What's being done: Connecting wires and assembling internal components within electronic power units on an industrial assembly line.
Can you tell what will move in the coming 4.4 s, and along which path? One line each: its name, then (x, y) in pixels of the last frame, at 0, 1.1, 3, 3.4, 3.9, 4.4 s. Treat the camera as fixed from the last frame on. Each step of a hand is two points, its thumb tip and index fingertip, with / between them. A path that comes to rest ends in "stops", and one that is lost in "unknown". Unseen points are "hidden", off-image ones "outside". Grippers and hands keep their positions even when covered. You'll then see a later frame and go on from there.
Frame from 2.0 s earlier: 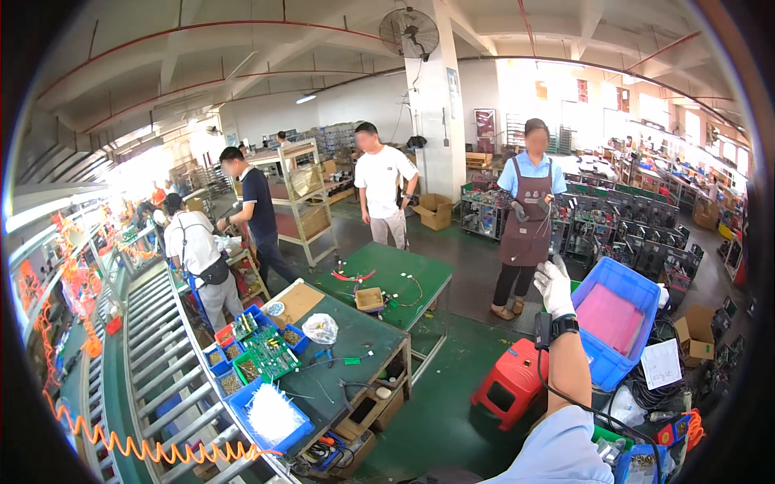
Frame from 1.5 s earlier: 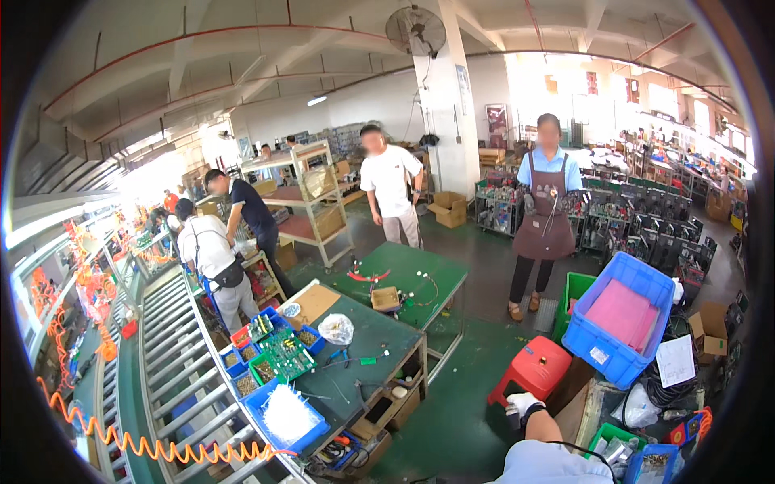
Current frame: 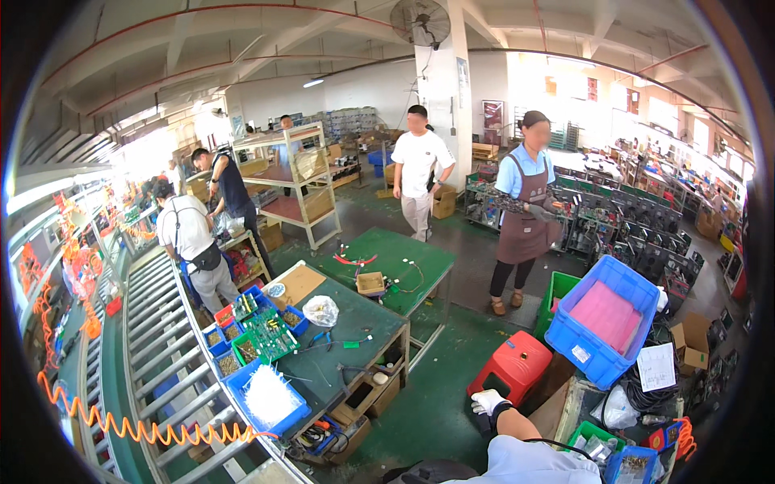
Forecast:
right hand: (471, 399)/(471, 401) (286, 474)/(283, 473) outside outside outside (307, 482)/outside

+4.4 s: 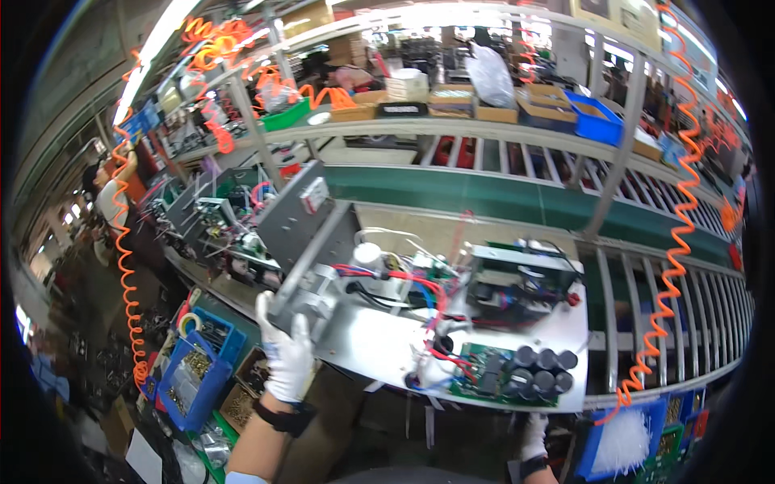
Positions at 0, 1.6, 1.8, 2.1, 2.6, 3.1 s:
open power unit chassis with circuit boards: (430, 321) (464, 303) (444, 300) (468, 285) hidden hidden
left hand: (292, 323)/(264, 300) (364, 467)/(358, 453) outside/(338, 472) outside outside outside
right hand: (533, 405)/(527, 398) (515, 376)/(513, 372) (497, 399)/(498, 389) (514, 389)/(515, 380) (287, 446)/(289, 436) (293, 444)/(295, 439)

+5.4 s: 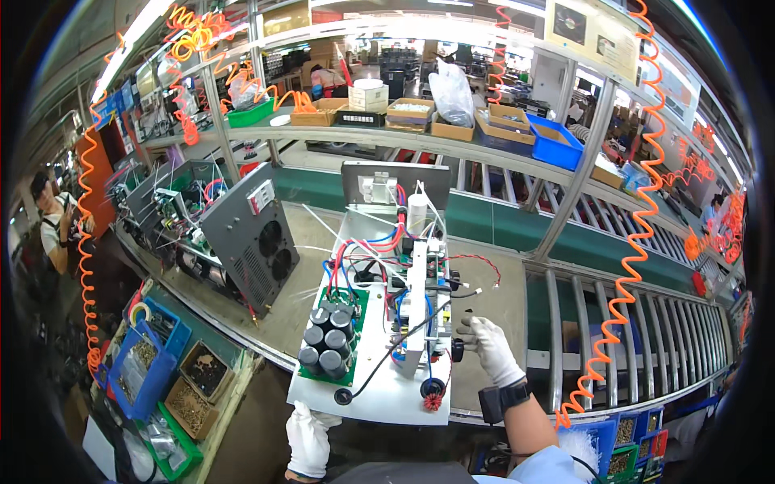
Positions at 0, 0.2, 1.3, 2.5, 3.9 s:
open power unit chassis with circuit boards: (381, 309) (360, 305) (353, 293) (413, 326) (413, 326)
left hand: (293, 401)/(322, 398) (265, 370)/(289, 372) (292, 387)/(303, 398) (395, 410)/(401, 395) (369, 391)/(370, 399)
right hand: (471, 320)/(461, 322) (443, 333)/(436, 334) (467, 197)/(467, 195) (438, 409)/(426, 394) (380, 406)/(384, 402)

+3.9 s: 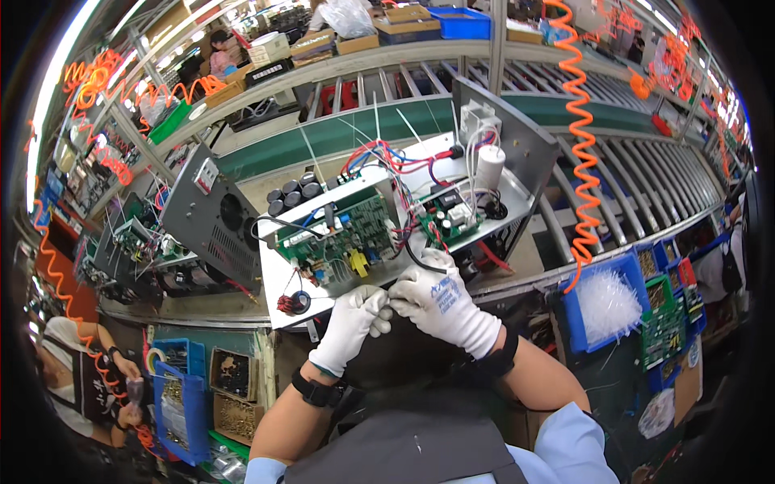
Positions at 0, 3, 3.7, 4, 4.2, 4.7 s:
left hand: (379, 293)/(385, 303) (367, 316)/(380, 316) (403, 335)/(405, 325) (409, 335)/(406, 306) (397, 323)/(394, 308) (369, 297)/(374, 309)
right hand: (397, 301)/(398, 296) (441, 329)/(442, 326) (450, 295)/(443, 296) (404, 319)/(401, 323) (415, 318)/(411, 297) (379, 314)/(382, 302)

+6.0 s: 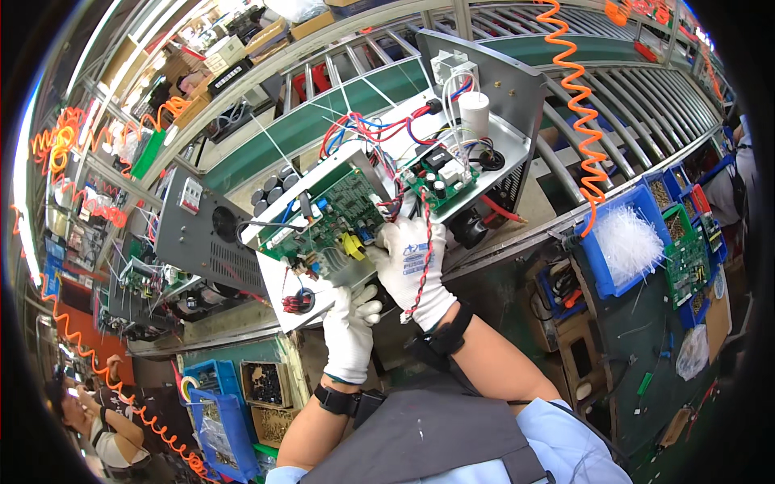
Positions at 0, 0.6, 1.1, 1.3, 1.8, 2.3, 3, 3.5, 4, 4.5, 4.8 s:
white cable tie: hidden hidden hidden hidden hidden (486, 245) (472, 147) (469, 159) (468, 158) (469, 160) (474, 158)
left hand: (340, 290)/(351, 284) (325, 295)/(339, 283) (315, 299)/(331, 292) (318, 299)/(334, 291) (458, 322)/(475, 312) (481, 264)/(481, 256) (513, 208)/(517, 213) (484, 181)/(489, 180) (486, 164)/(486, 156) (485, 172)/(487, 162) (490, 169)/(485, 163)
right hand: (373, 250)/(385, 246) (455, 275)/(450, 252) (604, 224)/(608, 225) (619, 220)/(620, 222) (572, 268)/(571, 260) (494, 233)/(484, 220) (484, 111)/(474, 104) (494, 158)/(480, 141) (487, 151)/(482, 145) (485, 155)/(476, 147) (482, 160)/(471, 149)

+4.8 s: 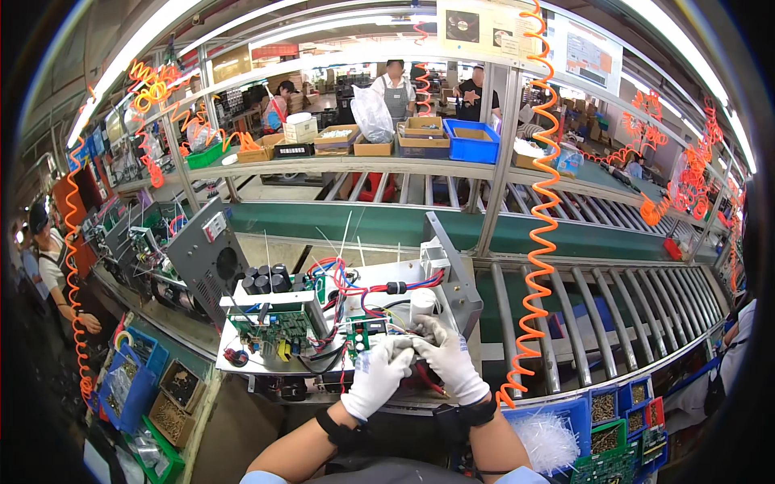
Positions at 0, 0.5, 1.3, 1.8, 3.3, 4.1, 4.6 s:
white cable tie: hidden hidden hidden hidden (562, 425) (364, 406) (355, 406)
left hand: (410, 350)/(412, 343) (409, 347)/(416, 340) (387, 344)/(388, 343) (400, 341)/(402, 325) (374, 448)/(378, 438) (344, 400)/(359, 398) (342, 422)/(345, 414)
right hand: (416, 339)/(414, 326) (422, 341)/(423, 330) (403, 346)/(404, 337) (418, 373)/(413, 362) (562, 423)/(559, 430) (384, 422)/(383, 406) (380, 388)/(375, 373)

